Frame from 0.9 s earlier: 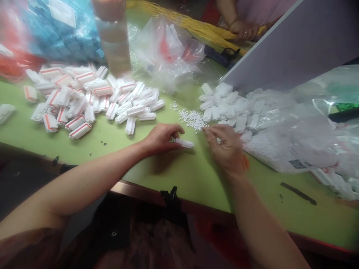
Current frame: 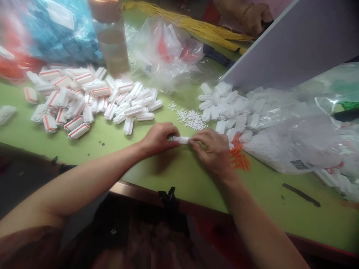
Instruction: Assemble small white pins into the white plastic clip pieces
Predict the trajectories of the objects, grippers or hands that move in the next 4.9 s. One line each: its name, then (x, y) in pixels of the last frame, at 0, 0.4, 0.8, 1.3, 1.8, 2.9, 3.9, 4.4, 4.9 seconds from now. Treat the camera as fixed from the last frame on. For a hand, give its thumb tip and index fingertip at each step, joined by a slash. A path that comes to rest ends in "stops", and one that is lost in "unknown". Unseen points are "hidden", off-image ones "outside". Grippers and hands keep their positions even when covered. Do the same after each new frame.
right hand: (190, 140)/(190, 141) (191, 138)/(191, 139) (189, 140)/(188, 139) (190, 140)/(187, 140) (190, 145)/(185, 140) (203, 128)/(203, 130) (190, 140)/(190, 142) (197, 145)/(191, 137) (189, 147)/(184, 139)

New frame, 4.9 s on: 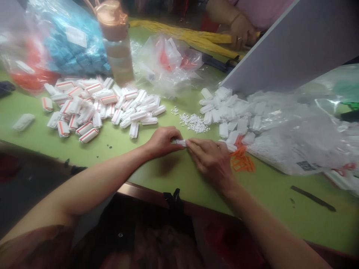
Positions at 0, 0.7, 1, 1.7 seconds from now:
white plastic clip piece: (179, 143) (182, 143) (141, 107) hidden
left hand: (183, 146)/(180, 142) (181, 146)/(179, 142) (148, 109)/(142, 106) (208, 114)/(212, 100)

